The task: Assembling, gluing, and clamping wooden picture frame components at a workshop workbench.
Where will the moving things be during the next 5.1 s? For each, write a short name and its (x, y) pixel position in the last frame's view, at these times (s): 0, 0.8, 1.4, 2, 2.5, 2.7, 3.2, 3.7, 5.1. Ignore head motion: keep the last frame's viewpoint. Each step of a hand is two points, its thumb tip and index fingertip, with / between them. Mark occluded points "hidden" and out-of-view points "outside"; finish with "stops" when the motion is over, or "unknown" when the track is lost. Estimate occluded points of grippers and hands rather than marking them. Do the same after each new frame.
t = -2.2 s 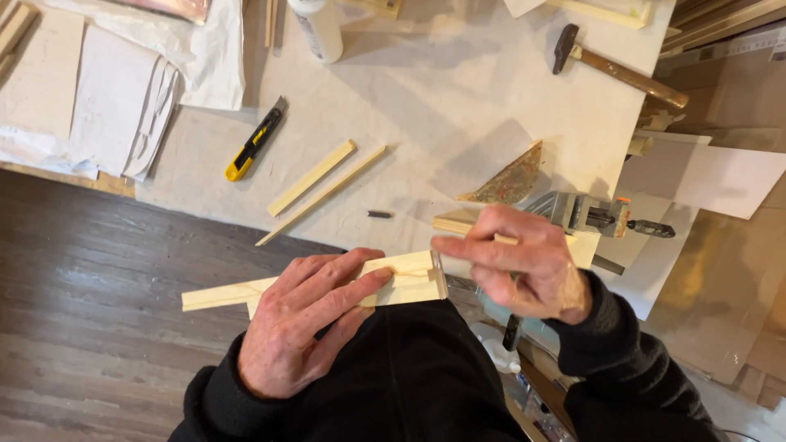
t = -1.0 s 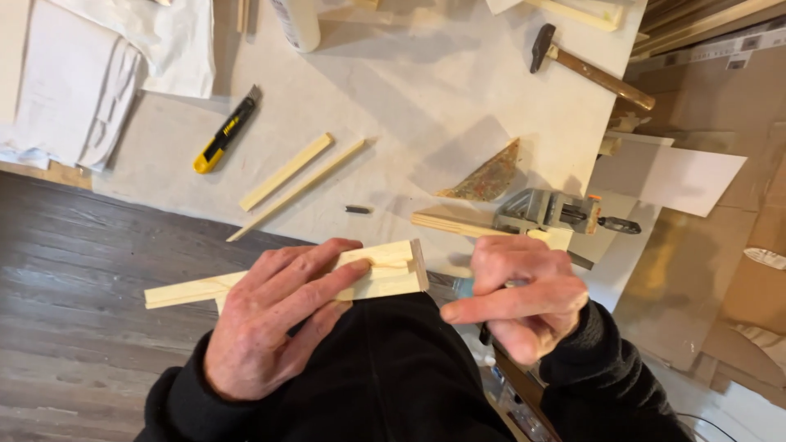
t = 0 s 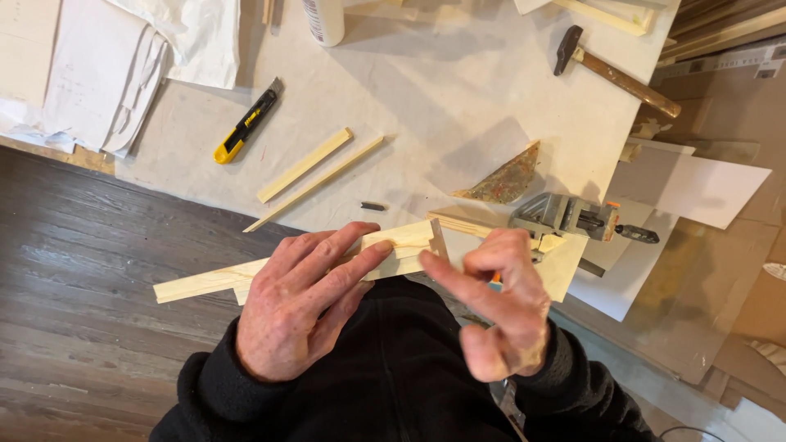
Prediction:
long wooden frame piece: (295, 263) (311, 265) (309, 267) (308, 269) (314, 269) (315, 270) (317, 271) (319, 274) (306, 309)
short wooden frame piece: (340, 276) (350, 283) (349, 284) (350, 286) (355, 287) (357, 289) (358, 290) (359, 291) (347, 319)
left hand: (358, 291)/(381, 240) (367, 299)/(386, 249) (366, 298)/(384, 250) (366, 299)/(389, 253) (369, 303)/(390, 257) (368, 305)/(392, 257) (370, 304)/(393, 258) (374, 307)/(396, 259) (366, 323)/(392, 299)
right hand: (476, 314)/(442, 255) (511, 298)/(461, 236) (542, 323)/(473, 267) (524, 328)/(468, 253) (522, 320)/(469, 243) (529, 323)/(470, 243) (599, 401)/(483, 297) (601, 318)/(496, 254) (436, 339)/(442, 318)

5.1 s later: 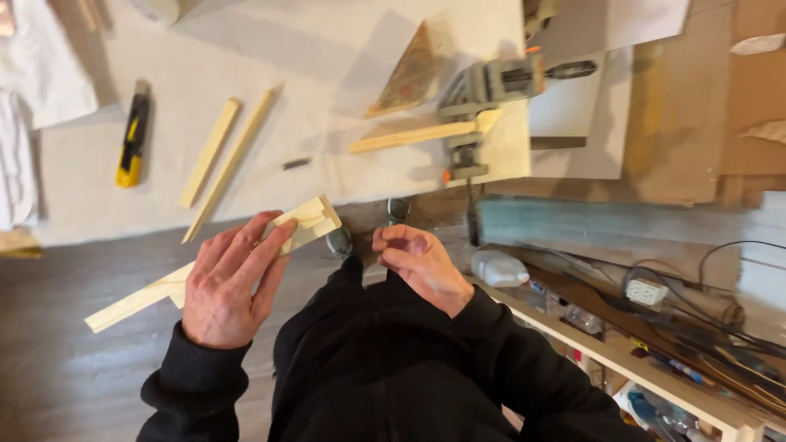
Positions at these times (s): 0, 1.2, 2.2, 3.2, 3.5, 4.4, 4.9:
long wooden frame piece: (206, 265) (460, 44) (471, 39) stops
short wooden frame piece: (255, 260) (408, 139) (416, 141) stops
left hand: (281, 258)/(287, 222) (426, 146)/(433, 133) (387, 127)/(421, 43) (268, 267)/(327, 142) (464, 286)/(452, 250) (421, 332)/(412, 305) (322, 302)/(352, 188)
right hand: (390, 257)/(387, 236) (457, 51)/(469, 4) (480, 200)/(444, 153) (483, 253)/(425, 256) (492, 248)/(442, 266) (491, 275)/(450, 296) (441, 302)/(395, 270)

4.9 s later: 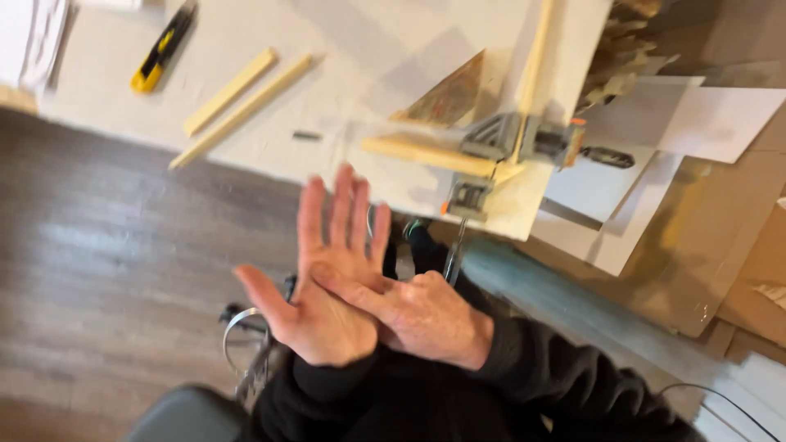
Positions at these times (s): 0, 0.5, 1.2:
left hand: (228, 284)/(309, 182) (291, 198)/(384, 118) (423, 98)/(422, 73)
right hand: (362, 336)/(321, 284) (409, 284)/(395, 223) (546, 101)/(554, 88)

